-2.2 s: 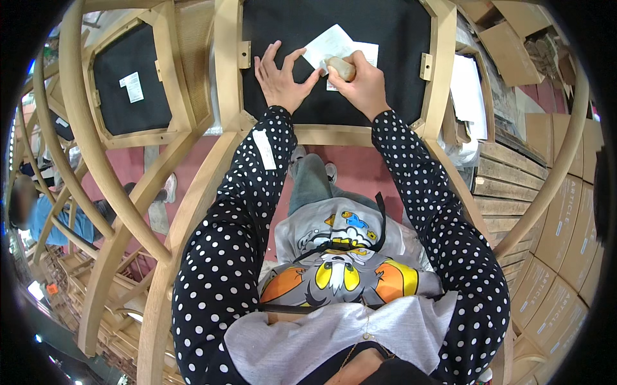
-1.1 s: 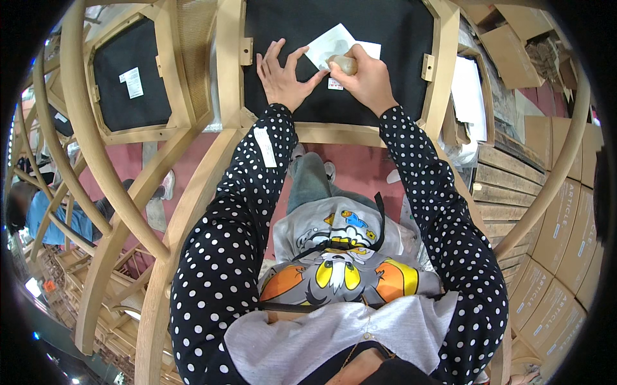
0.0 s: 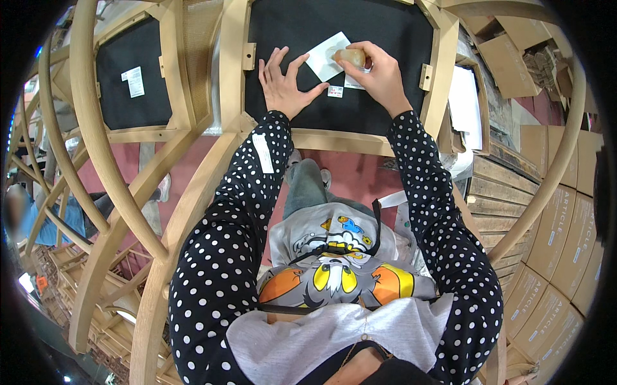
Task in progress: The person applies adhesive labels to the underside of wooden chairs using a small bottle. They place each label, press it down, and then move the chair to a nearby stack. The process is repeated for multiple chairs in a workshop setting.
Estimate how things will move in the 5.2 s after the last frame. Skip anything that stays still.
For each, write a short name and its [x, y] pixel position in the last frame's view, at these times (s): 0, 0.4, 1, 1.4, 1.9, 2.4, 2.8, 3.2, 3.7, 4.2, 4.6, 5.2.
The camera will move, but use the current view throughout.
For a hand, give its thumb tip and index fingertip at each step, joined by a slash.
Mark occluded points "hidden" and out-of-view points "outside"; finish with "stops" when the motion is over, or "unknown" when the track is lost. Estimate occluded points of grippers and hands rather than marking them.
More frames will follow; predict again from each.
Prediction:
small glue bottle: [351, 58] [365, 38] [359, 49] [383, 39] [405, 42] [404, 41] [402, 41] [401, 41] [402, 40] [370, 45] [355, 57] [356, 61]
large white printed label: [331, 57] [331, 57] [329, 55] [332, 53] [336, 43] [333, 47] [325, 70] stops
right hand: [343, 63]/[350, 49] [360, 45]/[364, 31] [355, 61]/[357, 43] [384, 48]/[378, 31] [404, 52]/[403, 42] [404, 53]/[401, 43] [402, 54]/[400, 43] [402, 53]/[400, 41] [403, 52]/[401, 41] [374, 52]/[361, 48] [356, 65]/[353, 66] [356, 69]/[355, 65]

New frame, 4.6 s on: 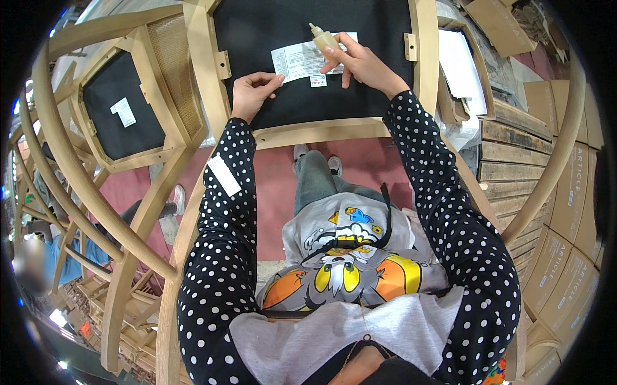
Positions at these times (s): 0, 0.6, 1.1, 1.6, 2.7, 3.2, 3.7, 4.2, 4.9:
small glue bottle: [325, 41] [328, 45] [330, 46] [332, 45] [392, 23] [391, 22] [390, 23] [372, 22] [244, 131]
left hand: [282, 79]/[280, 78] [283, 76]/[278, 77] [288, 73]/[275, 76] [291, 72]/[276, 78] [322, 90]/[284, 57] [334, 63]/[295, 28] [310, 80]/[291, 44] [303, 91]/[279, 59] [303, 90]/[283, 58]
right hand: [326, 50]/[326, 50] [328, 53]/[329, 49] [331, 55]/[330, 49] [333, 56]/[333, 49] [388, 25]/[388, 27] [385, 26]/[386, 28] [385, 26]/[384, 27] [365, 28]/[366, 25] [251, 142]/[247, 126]

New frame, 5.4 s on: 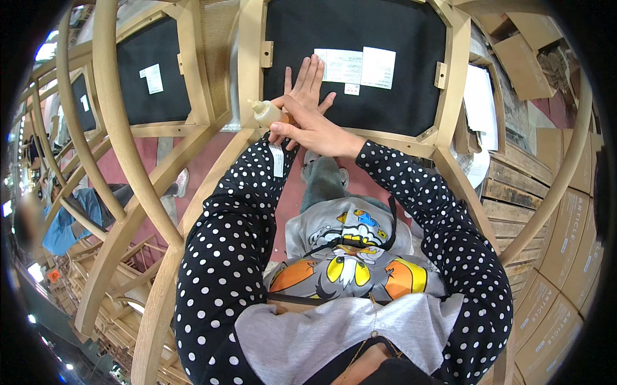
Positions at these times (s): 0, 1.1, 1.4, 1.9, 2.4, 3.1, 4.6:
small glue bottle: [268, 114] [356, 34] [349, 51] [340, 62] [351, 66] [354, 52] [351, 53]
narrow white label strip: [278, 160] [331, 32] [339, 19] [334, 34] [340, 45] [335, 43] hidden
left hand: [333, 96]/[321, 61] [311, 79]/[304, 60] [310, 78]/[306, 62] [312, 56]/[309, 31] [319, 62]/[324, 43] [322, 63]/[324, 44] unknown
right hand: [274, 125]/[268, 114] [347, 52]/[355, 24] [340, 67]/[349, 40] [340, 78]/[344, 54] [351, 80]/[356, 60] [346, 60]/[362, 55] [341, 60]/[360, 56]

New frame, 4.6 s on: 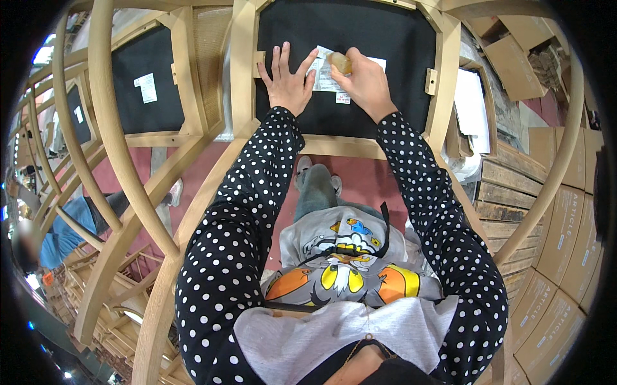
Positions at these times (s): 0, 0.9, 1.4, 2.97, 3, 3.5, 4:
small glue bottle: [340, 63] [361, 66] [369, 70] [389, 53] stops
narrow white label strip: hidden [332, 55] [334, 56] [338, 59] [338, 59] [340, 50] [344, 55]
right hand: [331, 70]/[349, 65] [357, 74]/[367, 65] [362, 75]/[372, 67] [397, 56]/[387, 61] stops

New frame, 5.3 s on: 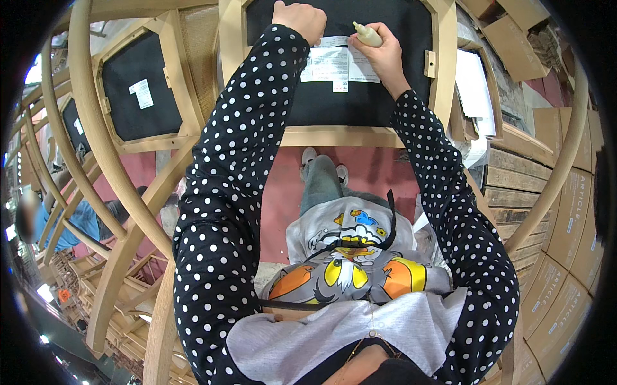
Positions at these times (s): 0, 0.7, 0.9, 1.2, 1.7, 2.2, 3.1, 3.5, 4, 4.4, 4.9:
small glue bottle: [367, 36] [357, 31] [356, 31] [356, 32] [353, 33] [352, 31] [347, 31] [354, 32] [402, 31] stops
narrow white label strip: [334, 41] [330, 41] [329, 42] [329, 42] [329, 42] [329, 42] [326, 41] [321, 41] stops
left hand: [312, 37]/[311, 32] [314, 43]/[304, 34] [313, 43]/[303, 34] [313, 42]/[303, 35] [312, 44]/[303, 34] [312, 43]/[302, 31] [314, 44]/[292, 27] [291, 36]/[270, 32] [367, 90]/[348, 47] [339, 68]/[306, 35] [350, 98]/[339, 61]
right hand: [348, 39]/[360, 33] [344, 39]/[356, 30] [345, 39]/[356, 29] [343, 39]/[355, 30] [342, 38]/[353, 29] [343, 38]/[353, 29] [340, 38]/[350, 28] [340, 37]/[352, 29] [381, 30]/[387, 32] stops

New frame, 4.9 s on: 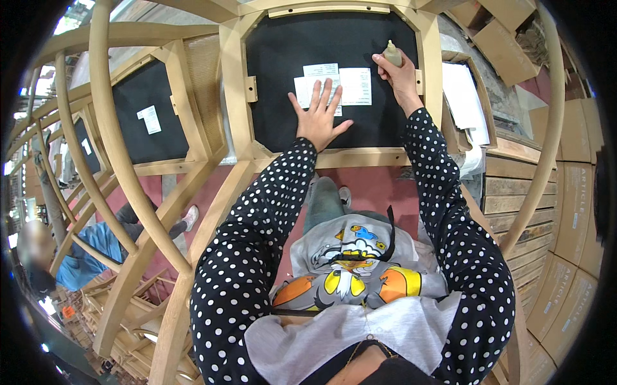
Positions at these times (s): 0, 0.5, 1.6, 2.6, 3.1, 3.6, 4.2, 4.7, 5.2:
small glue bottle: [392, 55] [390, 54] [395, 48] [453, 301] [447, 263] [437, 252] hidden hidden hidden
wooden chair with black seat underside: [332, 85] [332, 85] [332, 85] [332, 85] [332, 85] [332, 85] [332, 85] [344, 79] [338, 57]
left hand: [350, 122]/[338, 87] [338, 76]/[303, 49] [300, 79]/[290, 58] [271, 86]/[275, 65] [225, 104]/[214, 96] [138, 142]/[151, 148] [158, 321]/[130, 324] [115, 319]/[108, 305] [110, 238]/[122, 212]
right hand: [373, 56]/[379, 56] [371, 56]/[378, 57] [375, 48]/[376, 50] [437, 318]/[445, 286] [445, 258]/[452, 260] [431, 251]/[441, 255] [540, 249]/[541, 229] [572, 260]/[567, 240] [555, 228]/[528, 228]

